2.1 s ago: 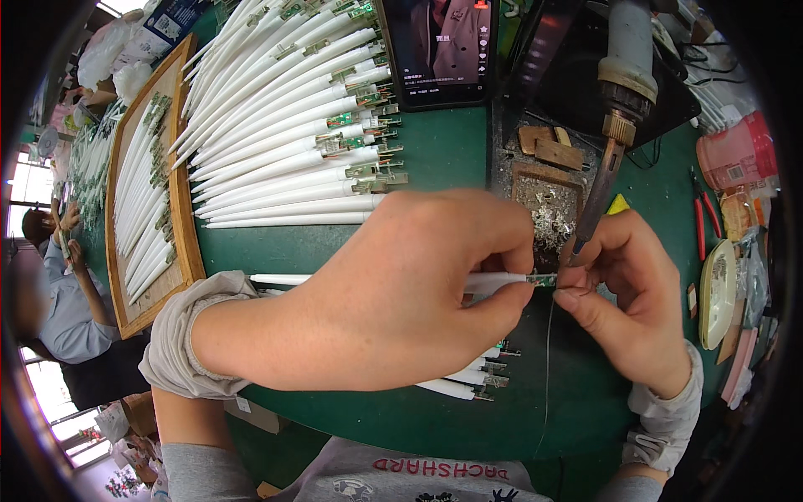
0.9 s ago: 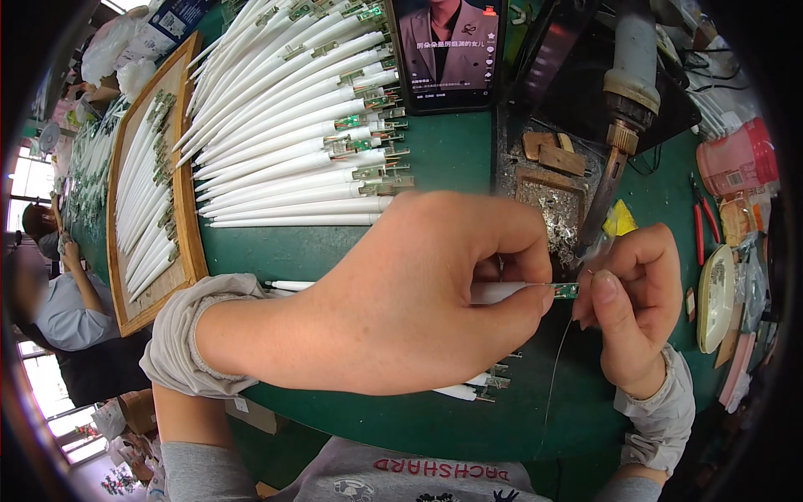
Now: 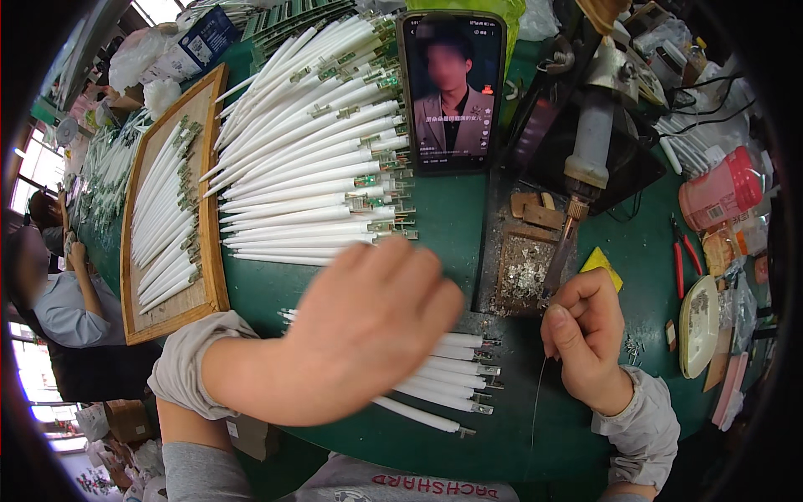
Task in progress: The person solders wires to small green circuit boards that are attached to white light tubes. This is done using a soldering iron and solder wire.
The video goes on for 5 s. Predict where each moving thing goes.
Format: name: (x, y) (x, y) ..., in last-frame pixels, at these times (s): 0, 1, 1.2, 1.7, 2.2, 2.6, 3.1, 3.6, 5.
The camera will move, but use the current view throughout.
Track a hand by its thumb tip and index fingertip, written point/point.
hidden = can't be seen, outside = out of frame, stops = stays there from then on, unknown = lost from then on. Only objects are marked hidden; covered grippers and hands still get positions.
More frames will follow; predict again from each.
white light tube with green circuit board: (301, 260) (479, 322) (474, 322) (477, 324) (478, 324) (483, 308) (484, 305) (483, 312) (476, 300)
thin solder wire: (541, 374) (514, 372) (514, 369) (514, 371) (517, 369) (528, 367) (528, 368) (530, 368) (524, 364)
left hand: (428, 334)/(436, 312) (485, 338)/(495, 310) (492, 341)/(493, 316) (493, 341)/(496, 318) (498, 339)/(499, 321) (507, 320)/(502, 310) (511, 318)/(511, 306) (503, 325)/(503, 312) (503, 314)/(497, 299)
right hand: (552, 309)/(563, 304) (531, 336)/(533, 313) (528, 335)/(533, 312) (521, 340)/(532, 313) (523, 339)/(533, 314) (564, 313)/(571, 302) (561, 321)/(571, 305) (537, 332)/(558, 295) (556, 319)/(563, 302)

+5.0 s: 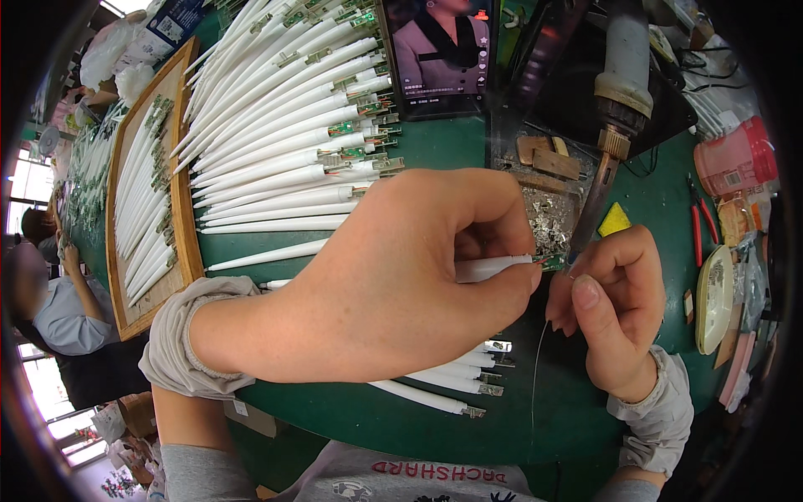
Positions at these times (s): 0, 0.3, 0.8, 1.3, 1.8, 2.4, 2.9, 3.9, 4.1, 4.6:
white light tube with green circuit board: (483, 269) (488, 272) (492, 276) (497, 292) (513, 309) hidden hidden hidden hidden hidden
white light tube with green circuit board: (291, 252) (291, 252) (291, 252) (291, 252) (291, 252) (291, 252) (480, 302) (487, 295) (488, 295) (497, 274)
thin solder wire: (541, 345) (536, 345) (539, 348) (543, 352) (543, 349) (540, 349) (515, 358) (529, 350) (530, 350) (537, 349)
left hand: (516, 285)/(508, 266) (519, 287)/(511, 269) (529, 289)/(525, 279) (524, 302)/(518, 293) (516, 315)/(527, 300) (425, 340)/(434, 320) (429, 306)/(446, 280) (505, 310)/(505, 290) (505, 310)/(503, 292) (523, 292)/(513, 277)
right hand: (579, 291)/(586, 270) (571, 293)/(580, 272) (574, 295)/(590, 271) (588, 295)/(599, 274) (580, 291)/(591, 272) (568, 292)/(581, 275) (526, 319)/(535, 284) (536, 309)/(549, 286) (539, 307)/(554, 282) (561, 295)/(579, 285)

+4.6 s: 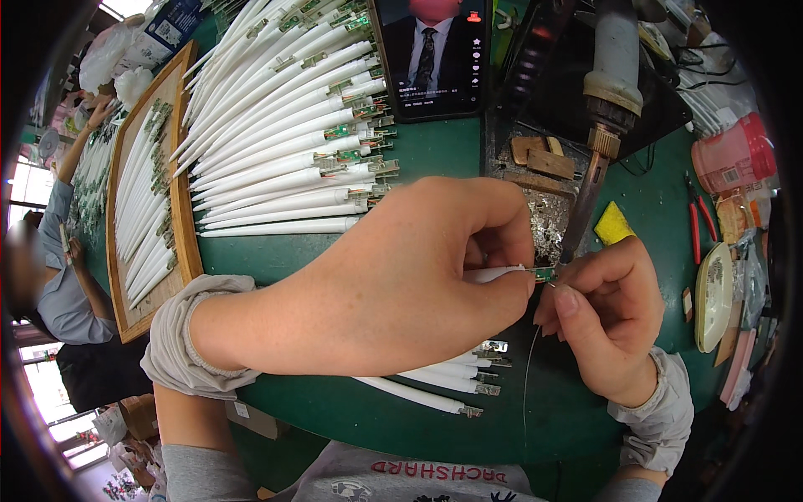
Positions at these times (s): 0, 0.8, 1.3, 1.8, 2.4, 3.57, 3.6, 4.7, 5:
white light tube with green circuit board: (487, 274) (494, 262) (544, 263) (537, 279) (476, 297) (481, 299) (480, 297) (486, 278) (488, 290)
thin solder wire: (532, 348) (537, 345) (536, 344) (542, 349) (567, 346) (541, 348) (540, 346) (545, 343) (553, 342)
left hand: (516, 292)/(506, 277) (520, 283)/(513, 264) (521, 281)/(519, 261) (511, 295)/(507, 282) (505, 310)/(497, 300) (498, 319)/(496, 305) (500, 314)/(497, 300) (524, 291)/(525, 278) (515, 304)/(515, 290)
right hand: (555, 295)/(573, 284) (572, 284)/(581, 270) (570, 288)/(580, 266) (540, 298)/(557, 282) (562, 284)/(580, 265) (544, 305)/(553, 294) (547, 302)/(558, 284) (582, 286)/(597, 262) (594, 280)/(602, 261)

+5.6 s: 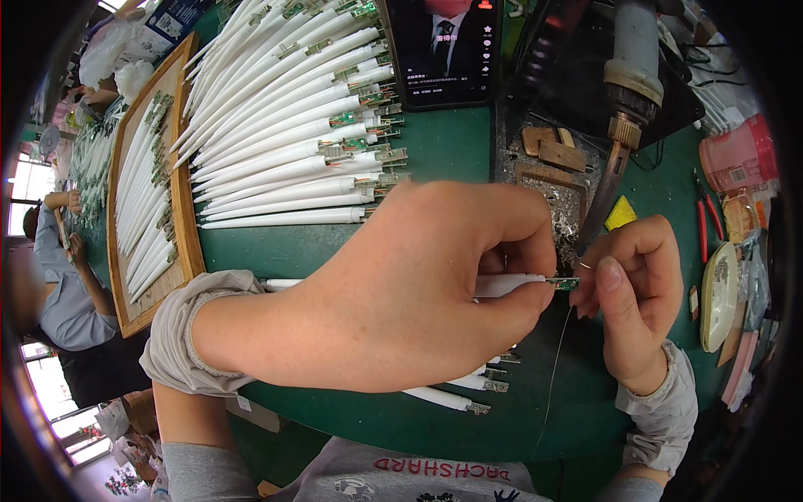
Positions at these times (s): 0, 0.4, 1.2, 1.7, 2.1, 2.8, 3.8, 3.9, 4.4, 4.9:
white light tube with green circuit board: (502, 285) (501, 306) (415, 303) hidden hidden hidden hidden hidden hidden hidden
white light tube with green circuit board: (286, 217) (286, 217) (237, 233) (484, 285) (487, 277) (495, 263) (495, 262) (495, 261) (490, 268) (476, 326)
thin solder wire: (561, 339) (561, 338) (543, 344) (537, 341) (539, 338) (553, 337) (548, 339) (547, 340) (551, 338) (558, 341)
left hand: (528, 297)/(529, 283) (515, 317)/(516, 298) (382, 255)/(390, 235) (497, 300)/(508, 272) (512, 296)/(506, 278) (529, 280)/(527, 265) (535, 274)/(530, 265) (536, 274)/(529, 263) (516, 283)/(512, 268) (495, 320)/(499, 307)
right hand: (604, 268)/(610, 252) (599, 264)/(606, 252) (546, 303)/(562, 276) (548, 304)/(552, 274) (562, 294)/(565, 260) (589, 283)/(604, 255) (588, 279)/(603, 251) (587, 278)/(604, 252) (597, 267)/(605, 250) (591, 267)/(598, 252)

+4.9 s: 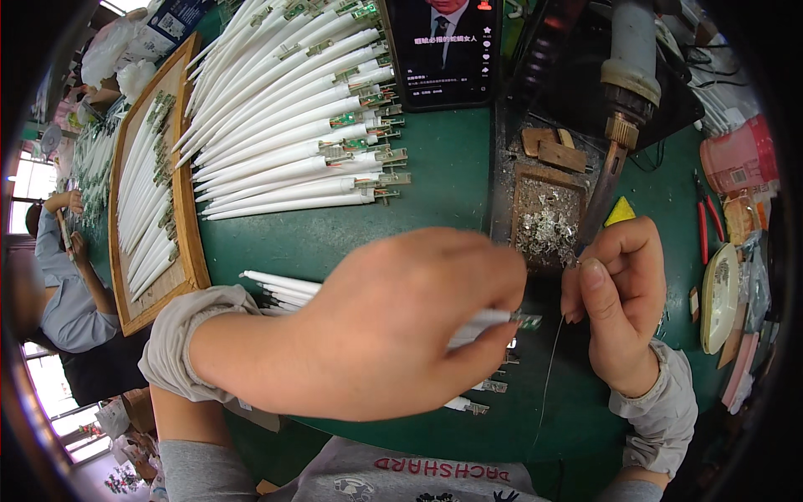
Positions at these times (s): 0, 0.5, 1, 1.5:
white light tube with green circuit board: (474, 326) (411, 264) stops
white light tube with green circuit board: (291, 205) (218, 217) (267, 286) (479, 288)
thin solder wire: (556, 343) (552, 345) (528, 348) (534, 343)
left hand: (493, 321)/(497, 308) (344, 223)/(346, 203) (450, 292)/(465, 270) (509, 310)/(508, 284)
right hand: (590, 268)/(597, 254) (581, 274)/(590, 262) (538, 306)/(549, 268) (546, 305)/(553, 276)

